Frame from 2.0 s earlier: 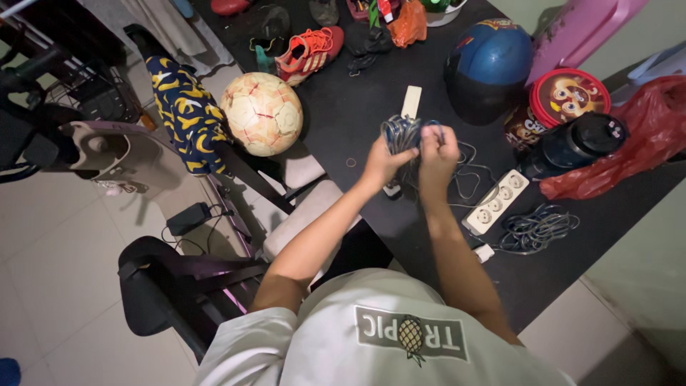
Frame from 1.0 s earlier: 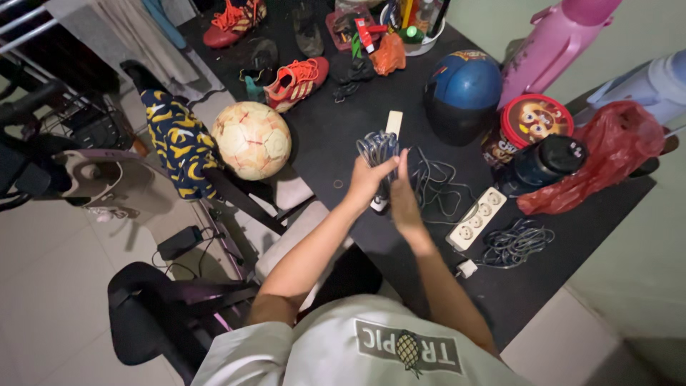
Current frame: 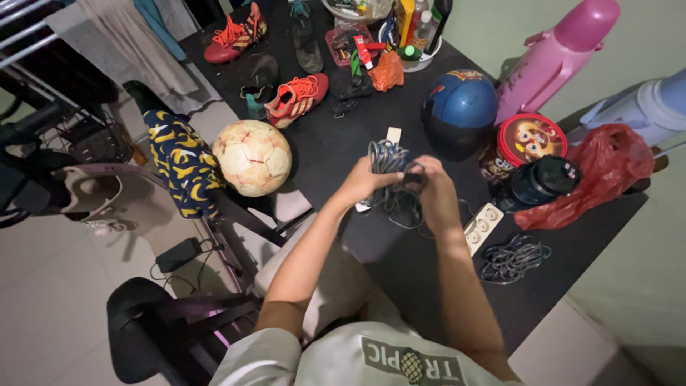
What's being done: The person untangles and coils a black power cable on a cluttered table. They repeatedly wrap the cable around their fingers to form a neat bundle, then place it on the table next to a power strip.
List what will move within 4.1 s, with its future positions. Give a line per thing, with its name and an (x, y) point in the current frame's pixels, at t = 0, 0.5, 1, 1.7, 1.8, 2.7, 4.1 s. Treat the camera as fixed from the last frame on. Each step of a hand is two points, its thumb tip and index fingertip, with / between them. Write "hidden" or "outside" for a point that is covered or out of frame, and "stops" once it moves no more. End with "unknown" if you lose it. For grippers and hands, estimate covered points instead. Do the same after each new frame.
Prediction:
coiled black power cable: (389, 164) (400, 183) (393, 179) (358, 156) (347, 147) (384, 184) (372, 179)
left hand: (399, 177)/(397, 170) (411, 201)/(412, 183) (409, 176)/(408, 176) (373, 151)/(373, 148) (363, 148)/(356, 149) (400, 193)/(393, 171) (387, 187)/(384, 170)
right hand: (430, 165)/(415, 168) (411, 189)/(414, 195) (416, 201)/(417, 183) (398, 202)/(398, 201) (402, 205)/(403, 217) (413, 177)/(405, 156) (400, 160)/(395, 162)

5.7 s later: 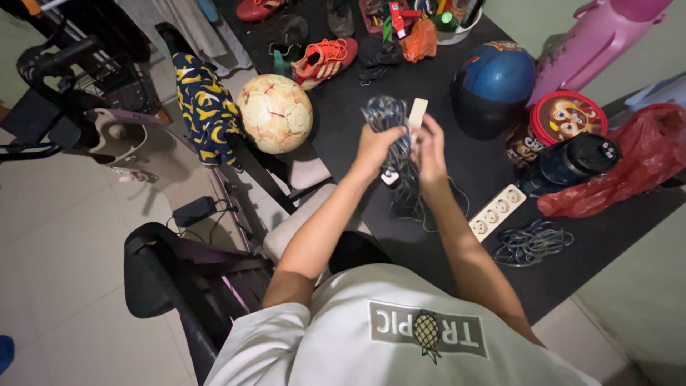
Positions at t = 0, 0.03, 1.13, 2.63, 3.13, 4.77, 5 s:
coiled black power cable: (390, 131) (387, 129) (407, 32) (433, 132) (426, 138) hidden (386, 58)
left hand: (401, 130)/(404, 126) (398, 127)/(402, 125) outside (445, 141)/(442, 119) (444, 150)/(442, 131) unknown
right hand: (422, 141)/(418, 120) (416, 143)/(416, 124) (470, 158)/(475, 136) (459, 121)/(464, 111) (477, 129)/(456, 106) (491, 193)/(503, 182) (479, 158)/(482, 141)

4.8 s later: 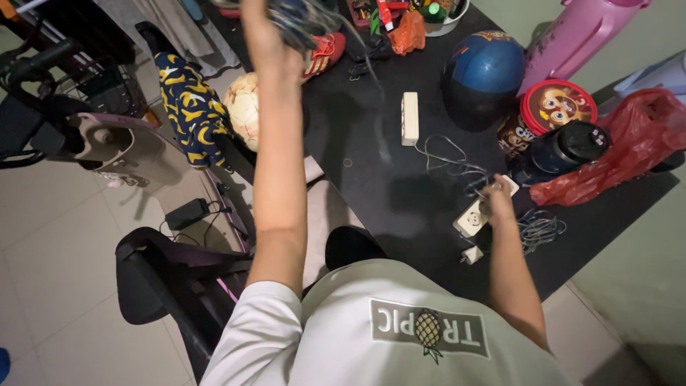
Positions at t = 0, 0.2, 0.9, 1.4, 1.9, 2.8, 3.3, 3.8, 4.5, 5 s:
coiled black power cable: hidden (369, 50) (383, 69) (409, 111) (405, 121) (367, 100) (356, 80) (391, 112) (396, 134) (392, 139)
right hand: (485, 184)/(496, 172) (470, 149)/(472, 132) (449, 138)/(441, 142) (455, 107)/(447, 105) (436, 117)/(435, 117) (399, 160)/(395, 153) (430, 160)/(427, 166) (439, 125)/(430, 121) (424, 127)/(419, 103) (412, 138)/(421, 102)

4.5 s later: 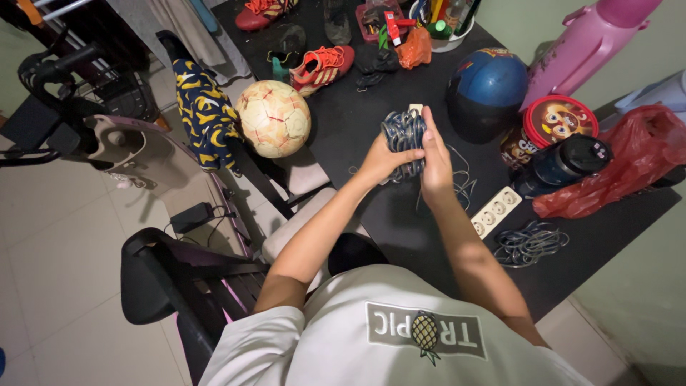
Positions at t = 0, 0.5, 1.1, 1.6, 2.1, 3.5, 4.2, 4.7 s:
coiled black power cable: (403, 139) (399, 144) (337, 90) (402, 131) (408, 146) (376, 128) (400, 130) (400, 145)
left hand: (421, 151)/(415, 129) (415, 145)/(418, 138) (352, 92)/(344, 82) (411, 141)/(399, 114) (421, 149)/(422, 141) (383, 122)/(387, 115) (410, 144)/(400, 114) (418, 153)/(411, 133)
right hand: (431, 133)/(426, 110) (419, 143)/(428, 109) (420, 175)/(411, 178) (442, 131)/(425, 134) (446, 134)/(441, 135) (397, 167)/(402, 147) (443, 132)/(428, 134) (445, 143)/(430, 109)

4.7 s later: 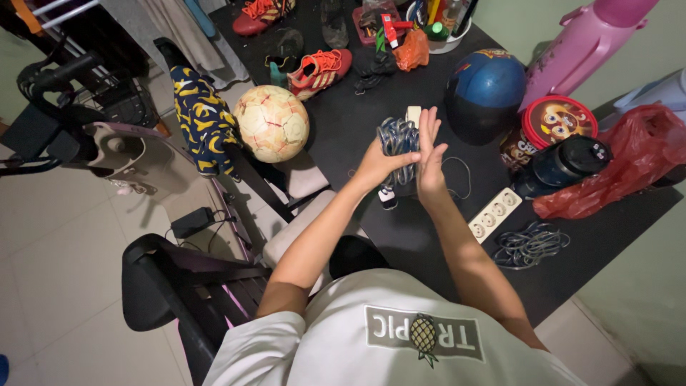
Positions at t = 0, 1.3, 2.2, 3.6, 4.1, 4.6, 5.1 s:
coiled black power cable: (398, 147) (379, 127) (395, 139) (387, 157) (381, 140) (389, 139) (365, 124)
left hand: (416, 155)/(409, 135) (388, 134)/(373, 108) (408, 148)/(405, 131) (394, 167)/(399, 153) (394, 142)/(395, 133) (405, 146)/(402, 135) (379, 130)/(379, 123)
right hand: (442, 145)/(427, 111) (440, 135)/(428, 145) (423, 142)/(438, 116) (426, 151)/(437, 112) (409, 154)/(429, 126) (409, 155)/(412, 149) (447, 154)/(441, 148)

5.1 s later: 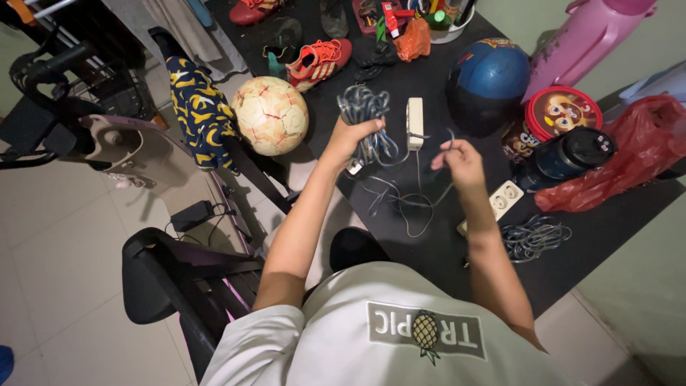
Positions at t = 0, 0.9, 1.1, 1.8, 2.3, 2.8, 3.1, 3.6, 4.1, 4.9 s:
coiled black power cable: (366, 118) (403, 146) (407, 150) (382, 134) (381, 128) (392, 136) (391, 136) (361, 110) (383, 121) (380, 133)
left hand: (380, 124)/(380, 116) (413, 150)/(417, 139) (421, 153)/(425, 141) (397, 142)/(398, 133) (394, 135)/(394, 126) (408, 139)/(402, 126) (406, 141)/(403, 134) (374, 111)/(362, 96) (390, 135)/(378, 104) (396, 133)/(386, 127)
right hand: (449, 149)/(443, 143) (432, 130)/(448, 113) (428, 130)/(448, 114) (441, 137)/(439, 138) (430, 143)/(427, 132) (419, 163)/(411, 139) (414, 166)/(404, 146) (402, 179)/(401, 177) (429, 156)/(418, 159) (395, 160)/(401, 154)

